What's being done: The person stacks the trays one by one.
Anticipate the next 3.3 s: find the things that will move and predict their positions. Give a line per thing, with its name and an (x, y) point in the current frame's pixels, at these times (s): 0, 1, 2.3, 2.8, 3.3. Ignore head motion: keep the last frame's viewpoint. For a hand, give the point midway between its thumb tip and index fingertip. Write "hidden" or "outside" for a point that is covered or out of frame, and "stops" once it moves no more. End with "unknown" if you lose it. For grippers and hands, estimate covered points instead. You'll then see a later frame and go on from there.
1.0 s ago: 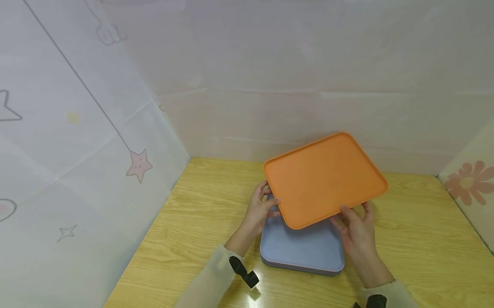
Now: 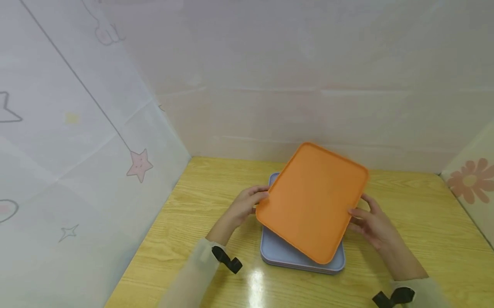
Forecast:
orange plastic tray: (313, 201) (307, 212) (305, 214) stops
right hand: (346, 200) (335, 194) (329, 196) stops

